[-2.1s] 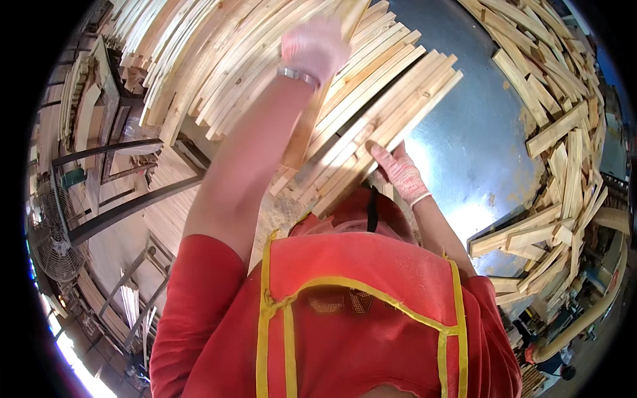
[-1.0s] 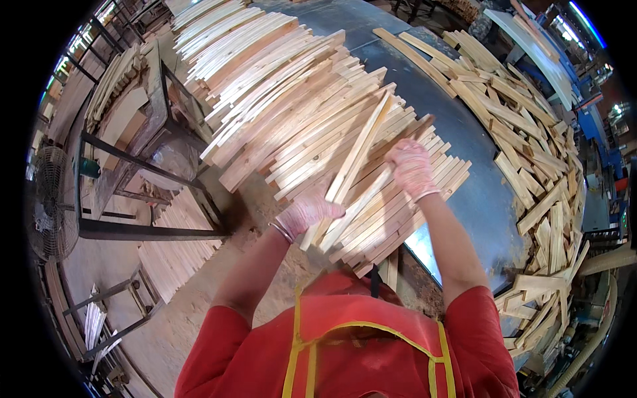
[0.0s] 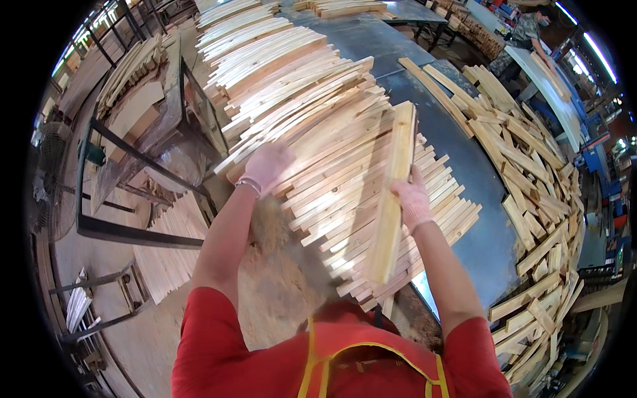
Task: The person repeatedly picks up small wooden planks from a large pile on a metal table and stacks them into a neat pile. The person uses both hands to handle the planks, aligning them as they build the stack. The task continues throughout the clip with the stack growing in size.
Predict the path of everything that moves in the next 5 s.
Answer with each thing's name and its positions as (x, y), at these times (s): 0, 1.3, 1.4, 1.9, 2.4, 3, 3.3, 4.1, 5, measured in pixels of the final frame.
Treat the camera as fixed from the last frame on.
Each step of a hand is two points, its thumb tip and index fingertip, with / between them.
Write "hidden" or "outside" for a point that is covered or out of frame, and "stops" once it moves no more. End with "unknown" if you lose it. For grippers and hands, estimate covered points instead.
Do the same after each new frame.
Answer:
small bunch of pale planks: (394, 194) (430, 245) (430, 245) (430, 245) (430, 245) hidden hidden hidden hidden
long tan plank: hidden (510, 332) (510, 332) (511, 327) (509, 321) (429, 262) (419, 259) hidden hidden
wide tan plank: hidden (519, 337) (519, 337) (519, 337) (512, 335) (436, 271) (429, 266) hidden hidden
wide bundle of pale planks: hidden hidden hidden hidden hidden (414, 246) (414, 246) (447, 254) (433, 256)
left hand: (292, 156)/(285, 149) (331, 233)/(335, 203) (348, 248)/(356, 220) (437, 318)/(455, 298) (476, 337)/(474, 321) (379, 301)/(385, 278) (323, 248)/(323, 253) (442, 250)/(418, 225) (399, 226)/(415, 207)
right hand: (391, 184)/(407, 167) (447, 246)/(451, 233) (488, 292)/(497, 290) (469, 344)/(479, 335) (528, 332)/(524, 327) (430, 279)/(434, 267) (437, 279)/(446, 272) (464, 267)/(461, 260) (436, 296)/(455, 280)

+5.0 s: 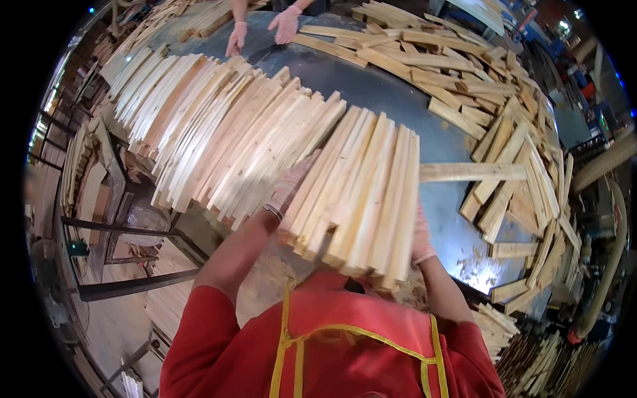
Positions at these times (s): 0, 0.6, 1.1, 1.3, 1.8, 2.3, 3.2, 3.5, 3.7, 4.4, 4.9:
wide bundle of pale planks: (358, 189) (340, 185) (340, 185) (340, 185) (340, 185) (337, 180) (306, 124) (215, 97) (200, 108) (208, 86) (208, 86)
long pale plank: (472, 172) (472, 172) (438, 180) (382, 201) (383, 201) (407, 190) (392, 142) (308, 104) (260, 114) hidden hidden
bunch of several light planks: hidden hidden hidden hidden hidden hidden hidden hidden hidden (465, 150) (448, 141)
left hand: (309, 177)/(315, 152) (371, 245)/(368, 223) (297, 269)/(292, 264) (307, 253)/(309, 259) (297, 246)/(305, 254) (258, 234)/(268, 234) (265, 165)/(255, 133) (179, 119)/(187, 102) (166, 125)/(165, 120) (266, 200)/(272, 174) (418, 149)/(415, 120)
right hand: (393, 227)/(406, 204) (398, 196)/(404, 186) (434, 195)/(437, 188) (381, 206)/(383, 200) (428, 205)/(436, 201) (385, 207)/(398, 198) (375, 157)/(378, 161) (277, 115)/(286, 119) (218, 115)/(229, 118) (461, 174)/(479, 188) (446, 166)/(469, 172)

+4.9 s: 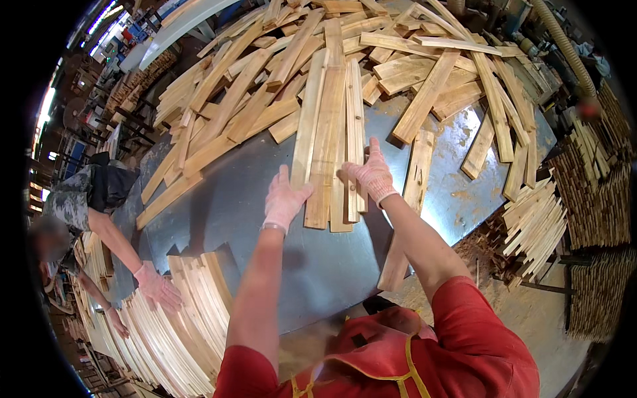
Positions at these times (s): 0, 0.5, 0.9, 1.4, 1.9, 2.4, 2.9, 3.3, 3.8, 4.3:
bunch of several light planks: (326, 139) (299, 223) (257, 280) (240, 295) (240, 295) (240, 295) (240, 295) hidden hidden hidden
yellowish wooden plank: hidden (325, 227) (282, 271) (321, 206) (313, 208) (299, 237) (250, 282) (246, 277) stops
narrow pale plank: hidden hidden (316, 137) (316, 137) (332, 172) (346, 205) (260, 281) (276, 306) stops
long golden plank: hidden hidden hidden (356, 147) (356, 147) (356, 147) (356, 147) (356, 147) (305, 163) (218, 285)
plank with dark cracked knot: (410, 209) (410, 209) (410, 209) (410, 209) (410, 209) (410, 209) (410, 209) (407, 219) (382, 178) (340, 204)
left hand: (312, 189)/(282, 165) (302, 290)/(312, 267) (288, 344)/(280, 319) (304, 346)/(278, 325) (330, 270)/(289, 246) (321, 284)/(290, 259) (295, 337)/(268, 324) (310, 268)/(286, 243) (315, 243)/(316, 239) (315, 309)/(309, 292)
right hand: (350, 168)/(374, 140) (324, 277)/(318, 255) (292, 308)/(299, 293) (303, 221)/(315, 198) (349, 226)/(356, 206) (352, 239)/(356, 217) (288, 323)/(288, 307) (410, 190)/(426, 178) (362, 158)/(377, 119) (337, 203)/(332, 182)

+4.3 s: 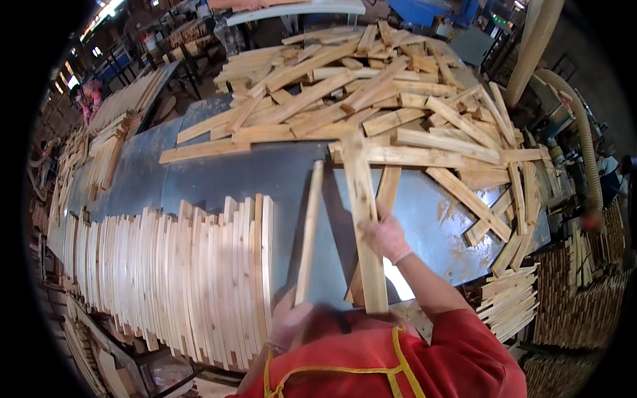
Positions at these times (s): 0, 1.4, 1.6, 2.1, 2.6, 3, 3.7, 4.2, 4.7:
plank with dark cracked knot: (364, 224) (196, 274) (156, 290) (154, 299) (154, 299) (154, 299) (154, 299) (153, 290) (157, 314)
long brownish plank: (380, 214) (372, 242) (367, 243) hidden hidden hidden hidden hidden hidden
smooth yellowish plank: hidden (369, 162) (369, 162) (369, 162) (316, 156) (311, 253) (281, 264) stops
reddish wooden plank: hidden hidden hidden (196, 285) (182, 297) (176, 292) (212, 280) hidden hidden
flat tan plank: hidden hidden hidden hidden hidden hidden (321, 264) (376, 216) (354, 219)
pinkish tan plank: hidden hidden hidden hidden hidden hidden (310, 269) (358, 234) (382, 224)
left hand: (309, 303)/(307, 287) (183, 302)/(178, 289) (158, 315)/(140, 309) (207, 355)/(216, 349) (173, 363)/(185, 355) (164, 339)/(174, 341) (192, 329)/(174, 310) (168, 312)/(147, 298) (352, 305)/(339, 274)
right hand: (364, 221)/(364, 204) (368, 212)/(383, 185) (365, 224)/(384, 203) (304, 261)/(297, 238) (338, 170)/(341, 151) (308, 225)/(314, 232) (258, 329)/(252, 309) (343, 230)/(358, 206) (393, 166)/(396, 150)

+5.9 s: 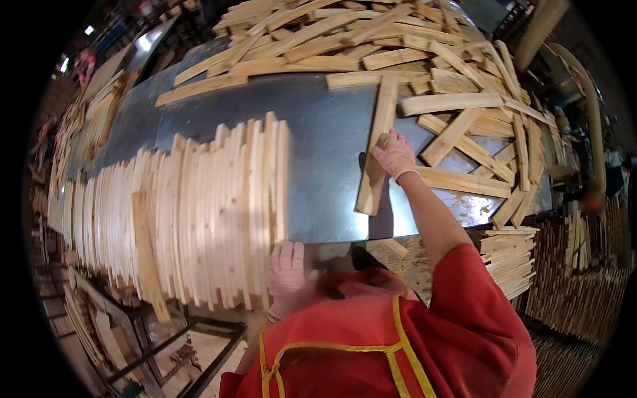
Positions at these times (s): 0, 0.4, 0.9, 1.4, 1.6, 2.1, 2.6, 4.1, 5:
plank with dark cracked knot: (147, 257) (147, 257) (147, 257) (147, 257) (147, 257) (147, 257) (144, 248) (156, 244) (156, 244)
pinkish tan plank: (378, 144) (331, 147) (318, 175) (285, 218) (279, 218) (273, 200) (273, 200) hidden hidden
broad pale plank: (453, 102) (453, 102) (356, 168) (286, 226) (282, 222) (285, 201) (285, 201) hidden hidden
thin tan plank: hidden hidden hidden (273, 221) (270, 215) (225, 237) hidden hidden hidden
golden plank with knots: (460, 182) (460, 182) (460, 182) (460, 182) (460, 182) (460, 182) (417, 205) (424, 172) (424, 172)
flat light plank: hidden hidden (450, 132) (450, 132) (450, 132) (450, 132) (450, 132) (401, 152) (327, 203)
long whitish plank: hidden hidden hidden hidden hidden hidden hidden (455, 117) (398, 172)
left hand: (314, 273)/(298, 244) (343, 219)/(320, 189) (327, 241)/(318, 223) (293, 304)/(298, 303) (292, 302)/(294, 298) (255, 256)/(246, 235) (163, 257)/(151, 250) (202, 232)/(180, 210) (329, 242)/(330, 225)
right hand: (367, 153)/(378, 145) (401, 111)/(401, 119) (360, 186)/(360, 178) (302, 237)/(307, 219) (293, 226)/(302, 201) (301, 252)/(274, 232) (426, 221)/(427, 192) (413, 141)/(420, 133) (396, 180)/(401, 166)

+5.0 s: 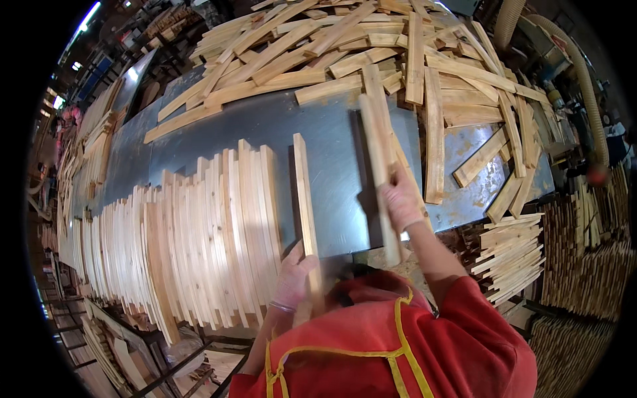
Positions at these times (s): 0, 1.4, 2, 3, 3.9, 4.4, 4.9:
golden plank with knots: (408, 179) (408, 179) (408, 179) (355, 199) (296, 210) hidden hidden
flat light plank: (307, 219) (285, 218) hidden hidden hidden hidden hidden
long whitish plank: (380, 179) (339, 134) (300, 220) (300, 220) hidden hidden hidden
wide yellowish plank: hidden hidden hidden (424, 174) (312, 206) (312, 206) hidden
pair of light planks: hidden hidden hidden hidden (397, 127) (415, 112) (328, 206)
left hand: (313, 257)/(315, 240) (352, 197)/(329, 169) (329, 286)/(303, 263) (363, 250)/(351, 228) (325, 279)/(311, 257) (343, 269)/(327, 246) (373, 280)/(354, 255)
right hand: (378, 187)/(384, 171) (416, 110)/(412, 84) (329, 226)/(336, 211) (421, 198)/(418, 189) (409, 131)/(405, 113) (415, 129)/(414, 108) (340, 242)/(344, 229)

